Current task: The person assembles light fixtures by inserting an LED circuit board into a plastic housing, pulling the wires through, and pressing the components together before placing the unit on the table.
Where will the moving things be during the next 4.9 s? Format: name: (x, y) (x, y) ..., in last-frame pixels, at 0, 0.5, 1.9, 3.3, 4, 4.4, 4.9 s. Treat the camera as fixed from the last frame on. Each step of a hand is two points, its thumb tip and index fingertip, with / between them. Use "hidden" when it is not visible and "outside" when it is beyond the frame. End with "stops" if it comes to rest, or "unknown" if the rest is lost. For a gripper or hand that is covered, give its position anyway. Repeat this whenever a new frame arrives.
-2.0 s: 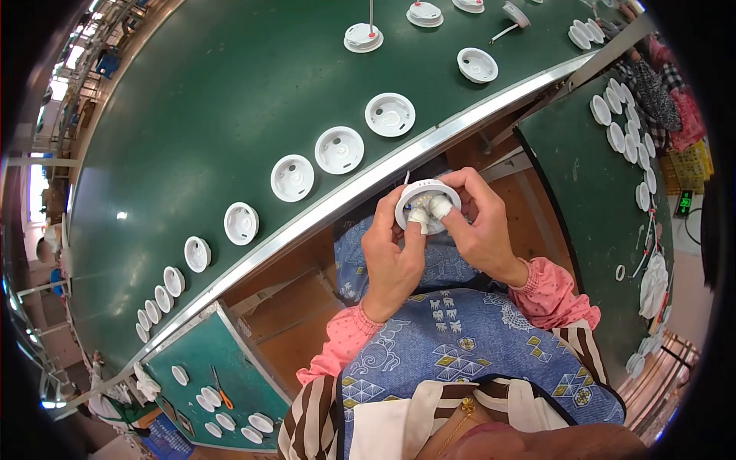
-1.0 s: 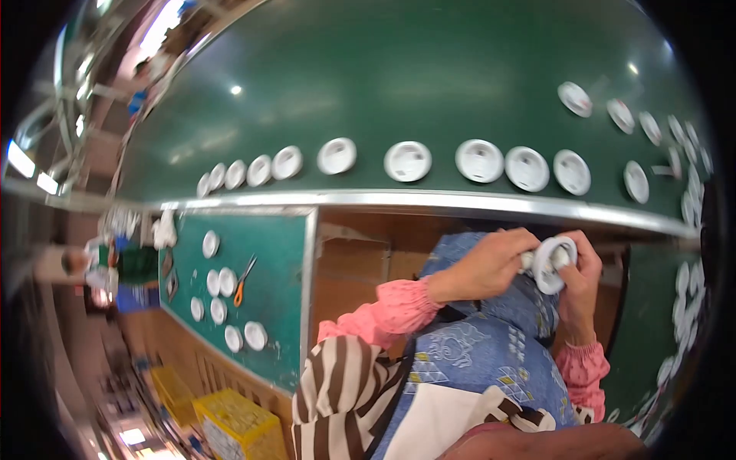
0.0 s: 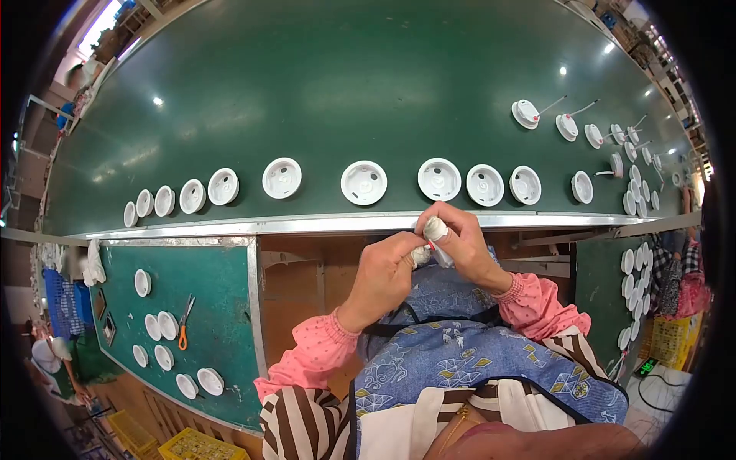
white round light housing with LED board and wire: (439, 247) (443, 130) (489, 117) stops
left hand: (415, 252)/(426, 246) (414, 122)/(413, 122) (351, 307)/(350, 288) (526, 204)/(528, 167) (543, 263)/(553, 255) (542, 275)/(551, 272) (566, 279)/(577, 278)
right hand: (430, 227)/(421, 230) (535, 157)/(503, 140) (472, 221)/(461, 206) (566, 240)/(583, 222) (576, 274)/(584, 265) (584, 290)/(589, 283) (575, 276)/(578, 270)

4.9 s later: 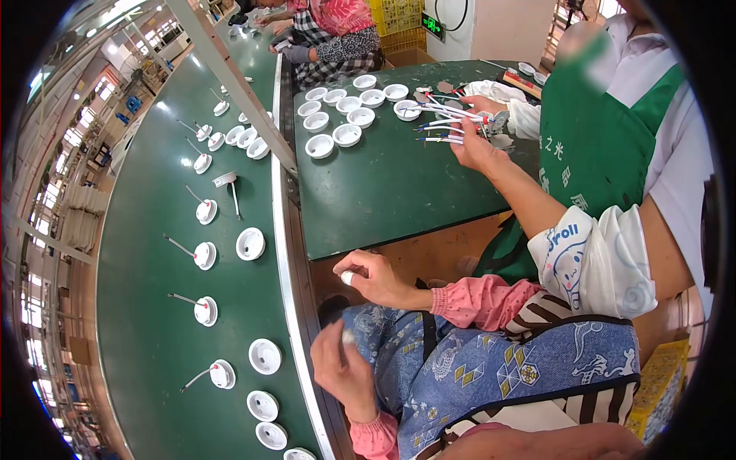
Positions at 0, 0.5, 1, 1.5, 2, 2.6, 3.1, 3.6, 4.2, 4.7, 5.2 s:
LED circuit board with white wire and red grommet: hidden hidden hidden hidden hidden hidden (199, 344) (212, 338) (259, 378) (303, 431) (294, 408)
left hand: (345, 338)/(341, 322) (420, 173)/(420, 146) (363, 221)/(356, 196) (284, 275)/(280, 266) (235, 348)/(231, 341) (219, 372)/(213, 364) (215, 387)/(210, 381) (230, 371)/(233, 371) (285, 428)/(285, 419) (307, 444)/(304, 440) (321, 441)/(311, 439)
right hand: (346, 276)/(338, 270) (350, 290)/(343, 286) (338, 309)/(332, 306) (327, 334)/(321, 330) (295, 364)/(291, 360) (223, 351)/(239, 337) (225, 376)/(235, 355) (265, 318)/(251, 316) (249, 387)/(248, 384) (289, 436)/(296, 430) (276, 415)/(285, 413)

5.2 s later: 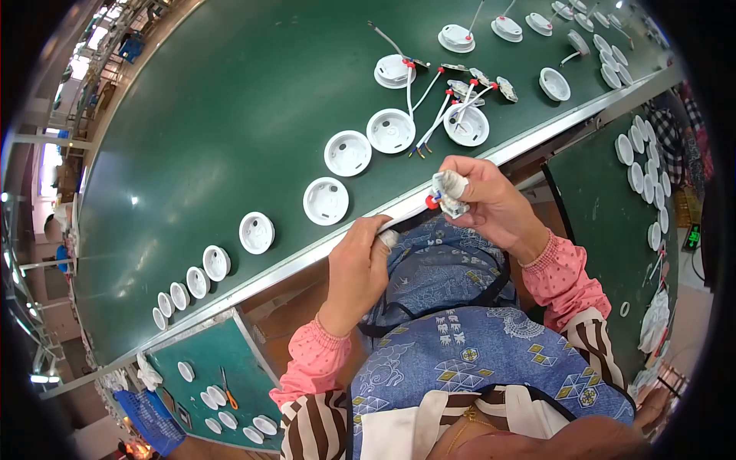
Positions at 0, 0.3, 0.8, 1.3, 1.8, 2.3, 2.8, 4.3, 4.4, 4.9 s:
white round plastic housing: (325, 200) (325, 200) (325, 200) (320, 203) (324, 203) (332, 215) (358, 224) (417, 247) (420, 257) (393, 240)
LED circuit board with white wire and red grommet: (450, 194) (466, 191) (465, 171) (410, 176) (368, 204) (359, 210) (365, 223) (421, 232) (429, 255) (408, 234)
left hand: (390, 235)/(388, 220) (377, 260)/(389, 240) (327, 227)/(315, 178) (332, 240)/(296, 194) (350, 223)/(306, 191) (363, 228)/(306, 201) (379, 237)/(334, 203) (393, 263)/(403, 255) (388, 268)/(403, 260) (382, 261)/(396, 255)
right hand: (448, 177)/(445, 185) (465, 173)/(458, 178) (471, 158)/(464, 164) (412, 160)/(411, 167) (365, 193)/(370, 192) (367, 214)/(361, 208) (379, 224)/(373, 216) (420, 274)/(392, 237) (419, 274)/(396, 241) (403, 260)/(375, 227)

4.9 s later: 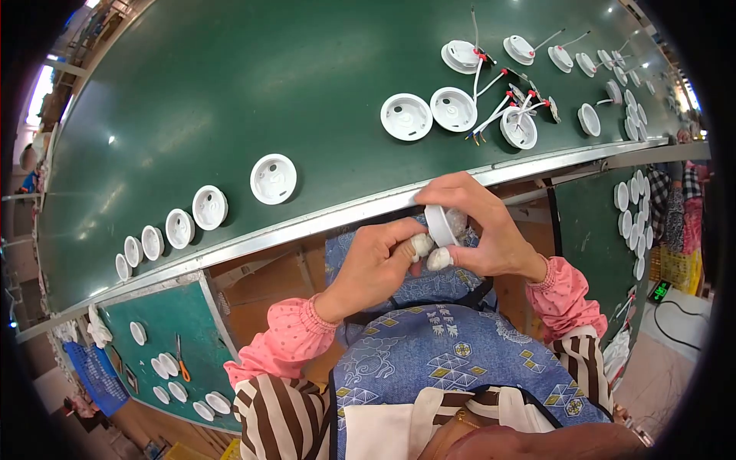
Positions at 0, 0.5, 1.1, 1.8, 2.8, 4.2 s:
white round plastic housing: (444, 224) (439, 219) (424, 225) (418, 230) (421, 238) (569, 213)
LED circuit board with white wire and red grommet: (455, 222) (445, 224) (432, 225) (419, 232) (420, 237) (569, 213)
left hand: (416, 245)/(431, 241) (416, 249)/(434, 249) (393, 246)/(404, 230) (417, 256)/(395, 206) (410, 237)/(413, 211) (619, 267)/(609, 217)
right hand: (444, 248)/(431, 205) (424, 224)/(423, 204) (416, 258)/(404, 190) (452, 234)/(448, 222) (439, 229)/(432, 209) (530, 198)/(527, 184)

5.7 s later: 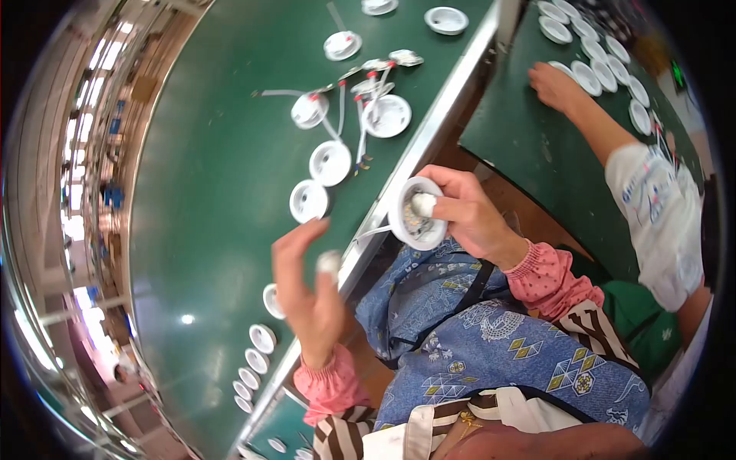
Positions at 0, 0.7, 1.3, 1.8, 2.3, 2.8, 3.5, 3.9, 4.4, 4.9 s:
white round plastic housing: (417, 213) (386, 233) (394, 237) (397, 207) (384, 223) (406, 247) (392, 264) (378, 268) (340, 272) (349, 275)
LED circuit board with white wire and red grommet: (416, 214) hidden hidden hidden hidden (401, 250) (388, 265) (373, 271) (334, 274) (345, 277)
left hand: (336, 264)/(331, 229) (378, 252)/(385, 254) (391, 256)/(390, 238) (388, 269)/(381, 248) (369, 282)/(358, 260) (383, 270)/(391, 262) (381, 272)/(385, 257) (358, 272)/(362, 261) (329, 284)/(309, 258) (331, 276)/(325, 254)
right hand: (420, 205)/(404, 198) (378, 249)/(378, 219) (382, 238)/(383, 220) (375, 235)/(380, 217) (373, 244)/(379, 223) (417, 286)/(358, 220) (401, 292)/(343, 248) (376, 284)/(343, 248) (346, 265)/(330, 250) (347, 267)/(341, 259)

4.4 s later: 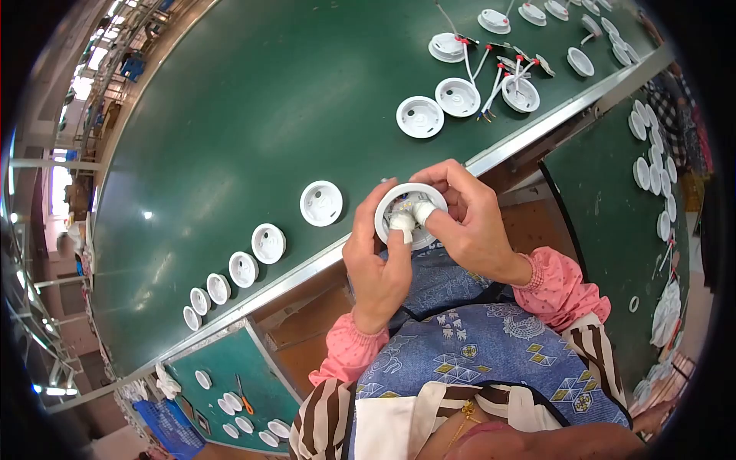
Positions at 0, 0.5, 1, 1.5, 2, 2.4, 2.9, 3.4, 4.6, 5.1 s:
white round plastic housing: (411, 215) (414, 221) (420, 218) (433, 202) (343, 145) (312, 101) stops
LED circuit board with white wire and red grommet: (409, 214) (414, 222) (418, 220) (429, 208) hidden hidden hidden hidden hidden hidden
LED circuit board with white wire and red grommet: (469, 40) (469, 40) (469, 40) (469, 40) (469, 40) (484, 22) (405, 125) (440, 203) (530, 179) (588, 152)
left hand: (397, 222)/(388, 186) (400, 215)/(402, 190) (405, 219)/(406, 189) (397, 218)/(397, 187) (314, 152)/(319, 146) (312, 89)/(320, 68) (422, 161)/(421, 137) (417, 225)/(430, 221) (424, 223)/(433, 205) (438, 121)/(454, 73)
right hand: (428, 210)/(419, 188) (423, 214)/(420, 202) (428, 207)/(424, 201) (437, 197)/(418, 186) (503, 106)/(501, 83) (486, 42)/(489, 25) (445, 183)/(435, 150) (449, 195)/(434, 188) (538, 174)/(523, 165) (588, 155)/(579, 140)

